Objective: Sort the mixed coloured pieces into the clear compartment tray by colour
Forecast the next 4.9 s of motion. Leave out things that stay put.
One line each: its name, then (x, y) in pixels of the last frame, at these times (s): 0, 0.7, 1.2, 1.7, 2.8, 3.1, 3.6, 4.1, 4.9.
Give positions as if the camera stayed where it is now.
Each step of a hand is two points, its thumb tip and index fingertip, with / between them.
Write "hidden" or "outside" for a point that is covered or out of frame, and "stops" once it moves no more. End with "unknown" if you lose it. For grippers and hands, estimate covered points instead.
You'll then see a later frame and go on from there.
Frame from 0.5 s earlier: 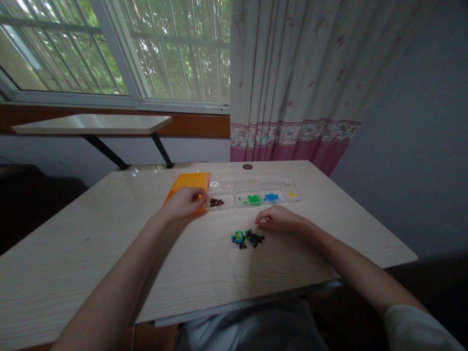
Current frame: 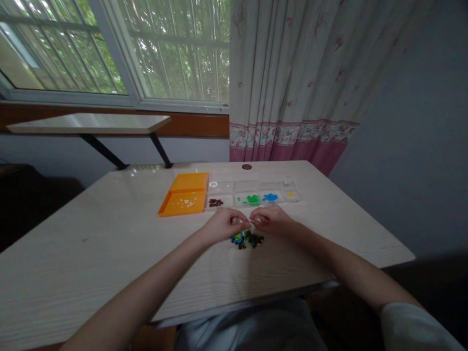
small white piece: (251, 223) (246, 214) (231, 198) (229, 197) (190, 196) hidden hidden hidden hidden
small green piece: hidden hidden hidden hidden (251, 229) (249, 220) (247, 216) (247, 215) (260, 201)
left hand: (249, 225)/(247, 225) (244, 217)/(243, 216) (229, 203)/(229, 198) (228, 201)/(227, 197) (189, 196)/(187, 195) (205, 192)/(204, 189) (243, 222)/(245, 219) (245, 220)/(245, 219) (239, 230)/(236, 228)
right hand: (254, 223)/(252, 220) (253, 218)/(251, 216) (257, 231)/(248, 230) (257, 231)/(249, 230) (256, 229)/(252, 228) (252, 221)/(252, 223) (248, 218)/(249, 222) (249, 218)/(249, 217) (261, 203)/(259, 201)

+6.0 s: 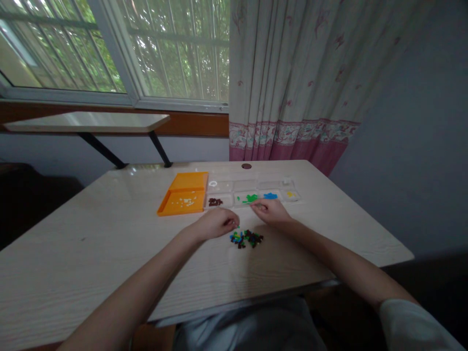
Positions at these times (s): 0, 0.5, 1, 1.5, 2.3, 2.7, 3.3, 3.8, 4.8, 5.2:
small green piece: (239, 225) (242, 216) (258, 202) (258, 199) (257, 198) hidden hidden hidden hidden hidden
small green piece: hidden hidden hidden (238, 230) (235, 224) (234, 226) (238, 224) (242, 220) (258, 200) (257, 199)
left hand: (235, 225)/(238, 228) (241, 214)/(241, 221) (237, 230)/(232, 231) (237, 230)/(233, 230) (232, 224)/(234, 226) (229, 227)/(232, 228) (233, 225)/(235, 228) (238, 221)/(240, 222) (239, 232)/(232, 233) (238, 226)/(232, 229)
right hand: (254, 208)/(251, 208) (246, 218)/(244, 217) (259, 204)/(258, 202) (261, 202)/(260, 200) (260, 199)/(260, 198) (260, 195)/(259, 194) (248, 216)/(246, 215) (243, 222)/(243, 218) (259, 203)/(257, 199) (260, 202)/(257, 198)

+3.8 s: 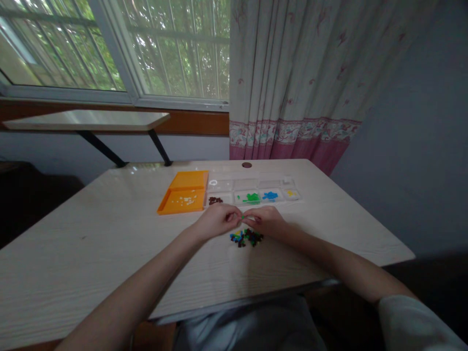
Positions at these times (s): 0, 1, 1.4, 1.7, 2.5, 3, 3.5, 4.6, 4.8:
small green piece: (242, 218) (258, 198) (258, 197) (257, 195) hidden hidden hidden hidden hidden
small yellow piece: (238, 236) (238, 234) hidden hidden hidden (240, 219) (245, 217) (260, 201) (261, 201)
left hand: (239, 220)/(241, 220) (240, 231)/(232, 232) (239, 225)/(233, 227) (235, 225)/(235, 226) (233, 223)/(232, 225) (235, 220)/(235, 224) (242, 218)/(243, 220) (240, 228)/(243, 231) (240, 230)/(243, 231)
right hand: (244, 221)/(243, 217) (260, 202)/(258, 197) (260, 201)/(258, 197) (259, 196)/(257, 192) (251, 218)/(247, 217) (250, 221)/(246, 220) (248, 221)/(246, 218) (262, 204)/(258, 202) (263, 203)/(259, 201)

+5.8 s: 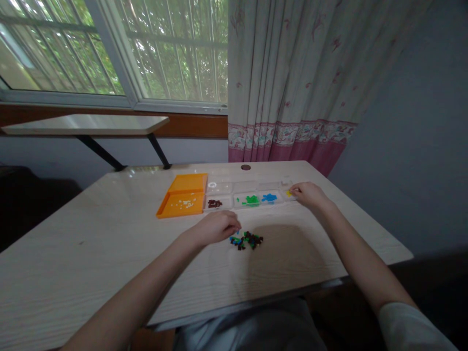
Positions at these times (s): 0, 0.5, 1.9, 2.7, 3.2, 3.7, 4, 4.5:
small blue piece: (239, 230) (238, 231) (257, 198) (272, 189) hidden hidden hidden hidden
small white piece: hidden hidden hidden hidden hidden (238, 227) (242, 221) (245, 219)
left hand: (236, 229)/(240, 232) (237, 230)/(238, 233) (243, 232)/(238, 230) (238, 227)/(240, 231) (235, 230)/(238, 232) (236, 226)/(239, 228) (238, 223)/(240, 222) (240, 222)/(241, 221)
right hand: (293, 191)/(292, 192) (264, 205)/(261, 205) (260, 203)/(257, 201) (275, 191)/(272, 190) (275, 192)/(272, 190) (254, 216)/(249, 215) (248, 225)/(246, 221) (248, 221)/(248, 221)

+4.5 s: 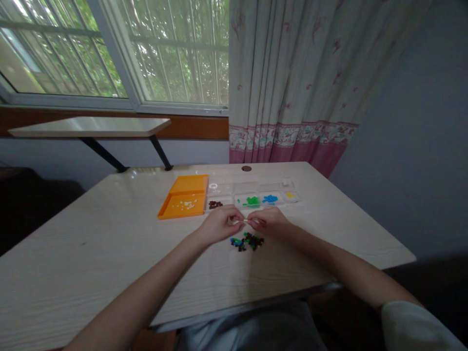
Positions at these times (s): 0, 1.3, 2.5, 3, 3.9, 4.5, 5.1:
small white piece: (246, 220) (235, 202) hidden hidden hidden hidden hidden
small green piece: hidden (257, 232) (258, 231) (248, 222) (245, 222) (248, 217) (257, 204)
left hand: (241, 224)/(242, 222) (233, 206)/(233, 207) (212, 206)/(210, 210) (245, 226)/(246, 222) (238, 225)/(242, 224) (240, 228)/(240, 226) (239, 232)/(235, 235)
right hand: (249, 222)/(249, 222) (259, 236)/(261, 234) (262, 233)/(258, 230) (252, 225)/(249, 221) (248, 226)/(247, 221) (251, 220)/(249, 216) (259, 209)/(257, 205)

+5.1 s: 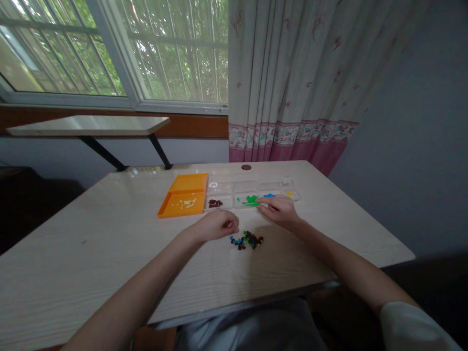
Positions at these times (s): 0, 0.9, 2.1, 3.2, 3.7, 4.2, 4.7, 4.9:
small blue piece: hidden hidden hidden (238, 220) (242, 218) (249, 210) (261, 200) (262, 199)
left hand: (238, 230)/(234, 233) (236, 219)/(238, 222) (231, 225)/(230, 229) (235, 224)/(238, 225) (243, 219)/(243, 218) (238, 230)/(236, 227) (230, 245)/(233, 243) (231, 237)/(233, 237)
right hand: (259, 207)/(256, 203) (257, 200)/(255, 195) (260, 206)/(257, 204) (259, 201)/(255, 198) (246, 221)/(245, 218) (252, 212)/(250, 212) (261, 203)/(260, 201) (263, 201)/(261, 200)

